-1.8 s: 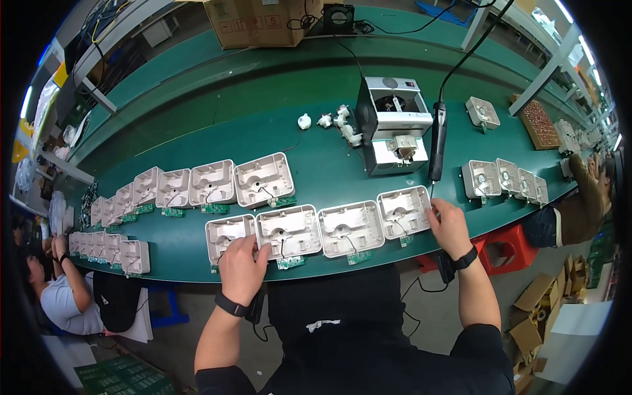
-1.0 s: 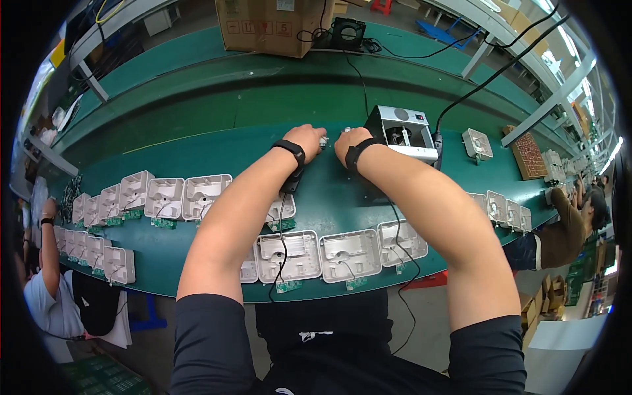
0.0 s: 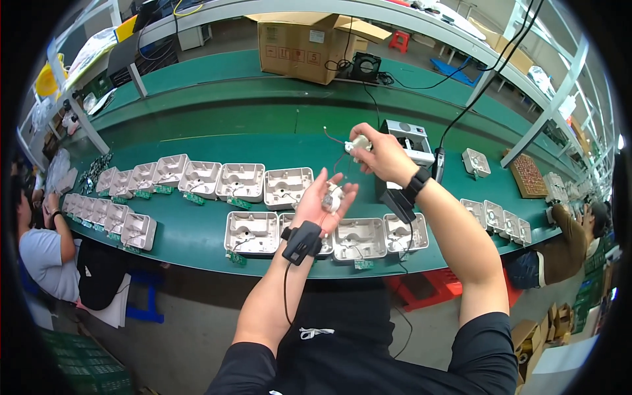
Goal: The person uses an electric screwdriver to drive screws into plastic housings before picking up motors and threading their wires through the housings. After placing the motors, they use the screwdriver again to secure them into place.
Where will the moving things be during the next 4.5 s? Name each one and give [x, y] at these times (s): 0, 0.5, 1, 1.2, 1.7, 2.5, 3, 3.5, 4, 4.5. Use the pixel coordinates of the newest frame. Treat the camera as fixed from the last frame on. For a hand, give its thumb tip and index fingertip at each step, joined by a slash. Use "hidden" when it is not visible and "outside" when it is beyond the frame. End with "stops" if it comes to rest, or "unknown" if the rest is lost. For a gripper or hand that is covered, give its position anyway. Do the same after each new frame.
small white wired motor: [359, 146] [387, 197] [390, 287] [396, 289] [402, 236] stops
small white wired motor: hidden hidden hidden hidden hidden [367, 278] [358, 280] [348, 276] [360, 240] [361, 236]
left hand: [323, 168]/[341, 176] [355, 203]/[376, 203] [380, 280]/[388, 279] [384, 288]/[390, 290] [366, 287]/[373, 272] [357, 284]/[358, 261] [363, 294]/[360, 275] [345, 296]/[347, 273] [329, 283]/[324, 255] [354, 282]/[357, 253]
right hand: [355, 156]/[356, 146] [384, 209]/[380, 193] [381, 296]/[386, 279] [390, 299]/[394, 283] [400, 245]/[406, 234] [366, 292]/[368, 273] [364, 290]/[363, 272] [376, 290]/[377, 276] [366, 251]/[367, 238] [370, 242]/[368, 228]

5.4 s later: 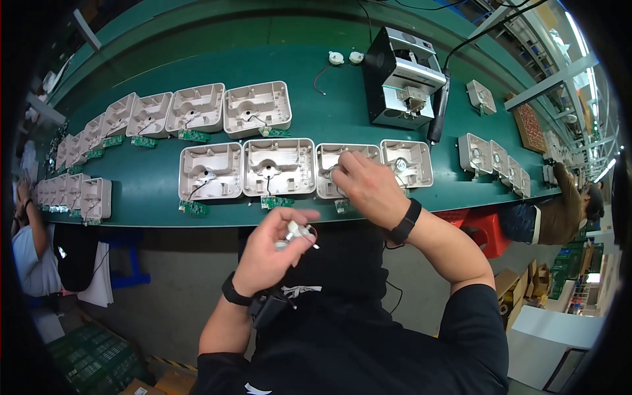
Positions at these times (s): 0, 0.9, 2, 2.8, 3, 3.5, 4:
small white wired motor: [299, 232] [272, 227] [279, 237] [275, 170] stops
small white wired motor: [282, 244] hidden [248, 253] [225, 238] [234, 240] [244, 242] [214, 210]
left hand: [308, 238]/[306, 211] [273, 233]/[269, 214] [279, 247]/[276, 224] [215, 237]/[227, 220] [222, 240]/[230, 218] [253, 251]/[236, 215] [226, 222]/[216, 203]
right hand: [346, 184]/[343, 178] [287, 239]/[282, 223] [285, 251]/[274, 223] [279, 178]/[270, 163] [280, 176]/[266, 163] [252, 233]/[238, 217] [257, 267]/[229, 252]

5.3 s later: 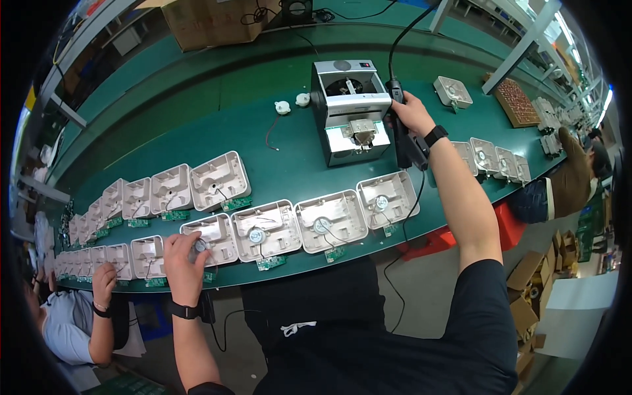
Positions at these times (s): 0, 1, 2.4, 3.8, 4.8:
black electric screwdriver: [399, 123] [463, 143] [440, 152] [417, 173] [365, 205]
right hand: [382, 98]/[386, 103] [453, 112]/[452, 108] [427, 132]/[429, 133] [394, 158]/[406, 146] [339, 191]/[353, 171]

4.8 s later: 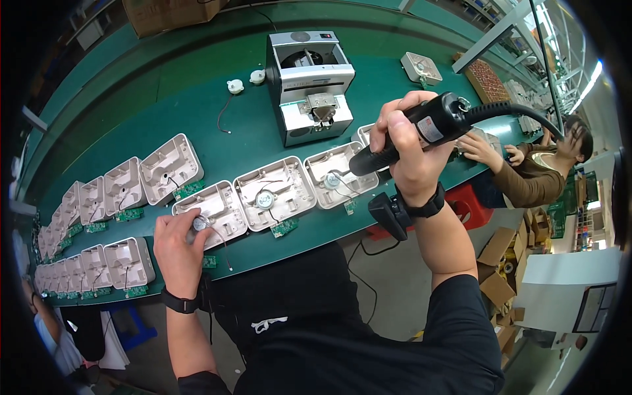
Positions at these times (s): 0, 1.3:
black electric screwdriver: [411, 132] [372, 138]
right hand: [390, 118]/[400, 100] [344, 122]/[355, 107]

